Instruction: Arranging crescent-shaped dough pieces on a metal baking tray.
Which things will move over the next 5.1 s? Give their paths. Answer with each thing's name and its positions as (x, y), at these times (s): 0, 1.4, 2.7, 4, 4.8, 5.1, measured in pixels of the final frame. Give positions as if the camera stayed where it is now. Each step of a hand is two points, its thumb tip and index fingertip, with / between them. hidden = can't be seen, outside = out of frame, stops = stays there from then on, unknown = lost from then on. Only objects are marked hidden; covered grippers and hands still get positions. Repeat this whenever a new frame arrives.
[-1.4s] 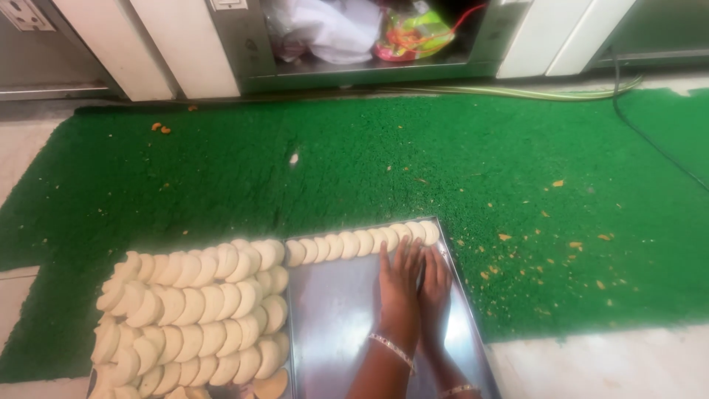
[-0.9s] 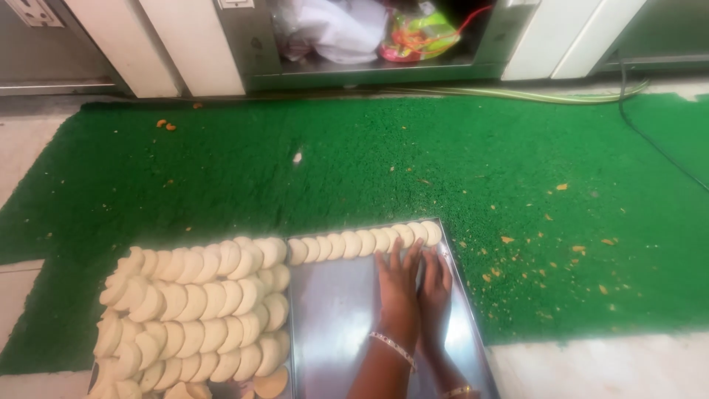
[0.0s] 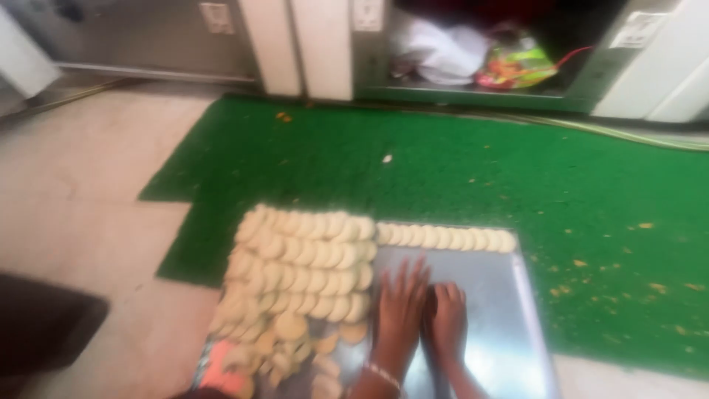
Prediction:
crescent dough piece: hidden (349, 267) (397, 300) (387, 262) (383, 257) (383, 257)
left hand: (421, 305)/(426, 266) (315, 296)/(304, 256) (364, 305)/(380, 273) (354, 300)/(368, 270) (368, 297)/(375, 277) (376, 304)/(378, 280)
right hand: (431, 298)/(432, 291) (314, 286)/(326, 258) (375, 316)/(385, 283) (381, 274)/(388, 254) (389, 283)/(389, 278) (388, 297)/(390, 281)

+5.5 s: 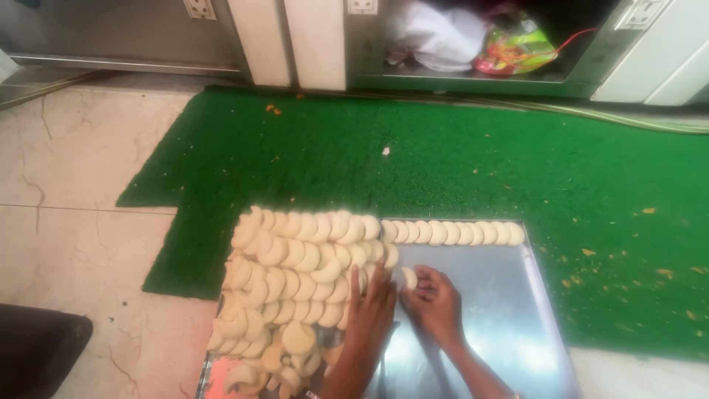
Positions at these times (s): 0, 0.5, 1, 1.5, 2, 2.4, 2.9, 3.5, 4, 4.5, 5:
crescent dough piece: (409, 279) (407, 264) (402, 256) stops
crescent dough piece: hidden hidden hidden hidden hidden (326, 269) (324, 266) (332, 270) (405, 279) (415, 275) (418, 267)
crescent dough piece: hidden hidden hidden hidden hidden (296, 267) (301, 262) (310, 269) (382, 302) (404, 314) (401, 313)
left hand: (396, 324)/(392, 283) (406, 327)/(395, 277) (404, 328)/(396, 275) (410, 328)/(397, 278) (328, 309)/(337, 282) (278, 291)/(280, 262) (289, 274)/(294, 248) (310, 282)/(296, 252) (382, 319)/(375, 281) (403, 332)/(392, 295) (395, 332)/(390, 294)
right hand: (407, 288)/(416, 270) (403, 277)/(414, 256) (401, 267)/(406, 245) (403, 276)/(414, 249) (386, 276)/(399, 247) (309, 296)/(319, 256) (310, 285)/(310, 249) (319, 290)/(326, 245) (394, 292)/(408, 255) (411, 290)/(419, 266) (410, 281)/(422, 256)

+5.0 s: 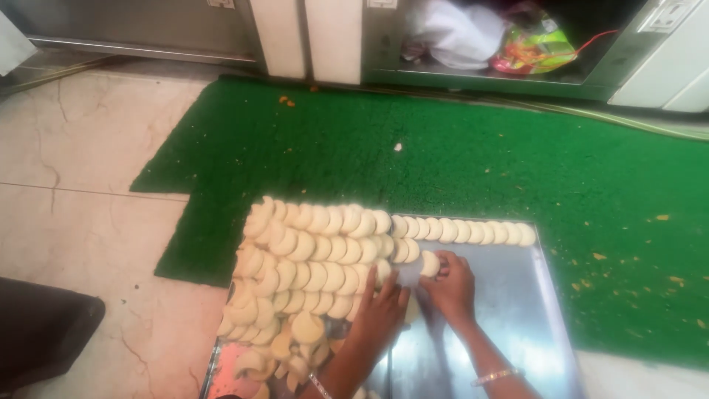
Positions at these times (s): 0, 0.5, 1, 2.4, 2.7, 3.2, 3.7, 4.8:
crescent dough piece: (411, 309) (411, 309) hidden (439, 251) stops
left hand: (405, 328)/(401, 290) (406, 327)/(403, 291) (406, 328)/(405, 288) (449, 313)/(425, 251) (448, 316)/(426, 253) (402, 291)/(384, 238) (275, 284)/(253, 254) (278, 286)/(264, 261)
right hand: (422, 278)/(435, 254) (422, 266)/(431, 242) (419, 266)/(433, 244) (442, 264)/(448, 247) (442, 265)/(450, 248) (437, 271)/(442, 269) (334, 274)/(335, 264) (291, 301)/(285, 278)

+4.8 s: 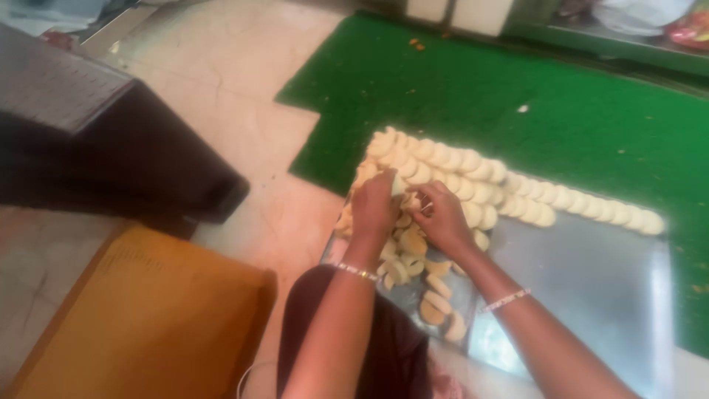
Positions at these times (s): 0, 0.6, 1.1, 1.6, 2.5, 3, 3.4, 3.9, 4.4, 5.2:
crescent dough piece: (413, 202) (556, 224) (566, 236) (554, 227) stops
crescent dough piece: (397, 185) hidden hidden (530, 247) (573, 243) (566, 231) stops
left hand: (399, 196)/(394, 171) (517, 226)/(525, 197) (551, 252)/(562, 243) (544, 259)/(550, 222) (546, 246)/(566, 225) (536, 248)/(573, 223) (541, 250)/(572, 225) (513, 240)/(541, 216) (425, 211)/(424, 184) (403, 222)/(393, 214)
right hand: (410, 210)/(409, 190) (561, 221)/(576, 208) (577, 254)/(587, 229) (565, 233)/(577, 215) (583, 249)/(605, 231) (585, 238)/(595, 219) (585, 239)/(594, 220) (581, 235)/(595, 231) (468, 216)/(480, 196) (415, 263)/(411, 230)

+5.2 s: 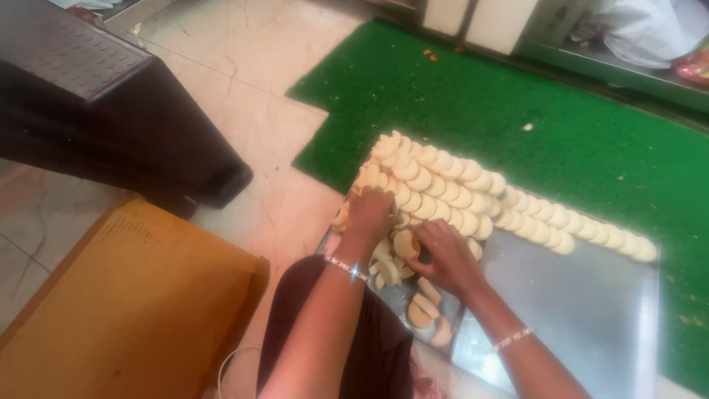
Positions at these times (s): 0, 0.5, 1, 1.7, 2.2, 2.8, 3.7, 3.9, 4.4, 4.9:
crescent dough piece: (407, 245) hidden hidden (446, 250) (564, 269) (595, 271) (580, 250) stops
crescent dough piece: hidden hidden hidden (428, 243) (459, 219) (546, 261) (583, 268) (583, 268) (587, 267) (609, 257)
left hand: (400, 221)/(390, 212) (406, 262)/(400, 245) (406, 256)/(405, 239) (434, 254)/(424, 227) (465, 228)/(467, 216) (548, 277)/(549, 255) (570, 292)/(571, 252) (578, 292)/(567, 246) (567, 315)/(566, 251) (559, 303)/(590, 263)
right hand: (407, 260)/(406, 228) (418, 275)/(426, 261) (425, 276)/(422, 268) (442, 257)/(446, 242) (570, 259)/(588, 273) (603, 279)/(623, 257) (600, 260)/(613, 246) (601, 257)/(611, 240) (590, 269)/(603, 267) (621, 257)/(629, 257)

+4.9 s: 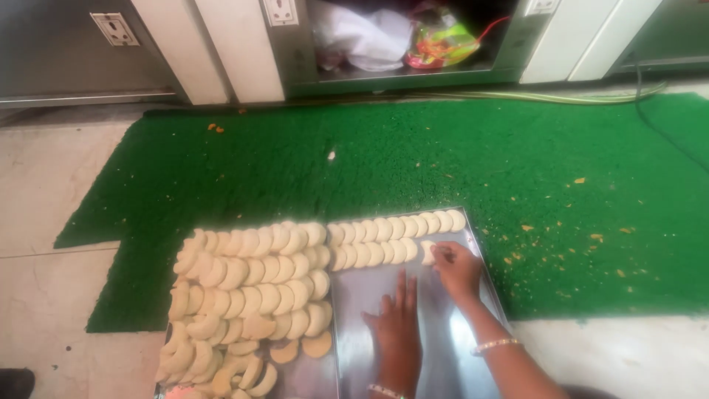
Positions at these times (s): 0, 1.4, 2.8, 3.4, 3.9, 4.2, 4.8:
crescent dough piece: hidden hidden (292, 308) (413, 280) (442, 260) (437, 253) (437, 252)
left hand: (405, 325)/(407, 276) (331, 328)/(319, 273) (271, 304)/(270, 293) (389, 321)/(384, 279) (414, 296)/(413, 282) stops
right hand: (430, 252)/(437, 247) (366, 296)/(381, 294) (292, 325)/(293, 296) (403, 296)/(415, 268) (434, 276)/(448, 251) (431, 269)/(440, 243) (431, 267)/(441, 243)

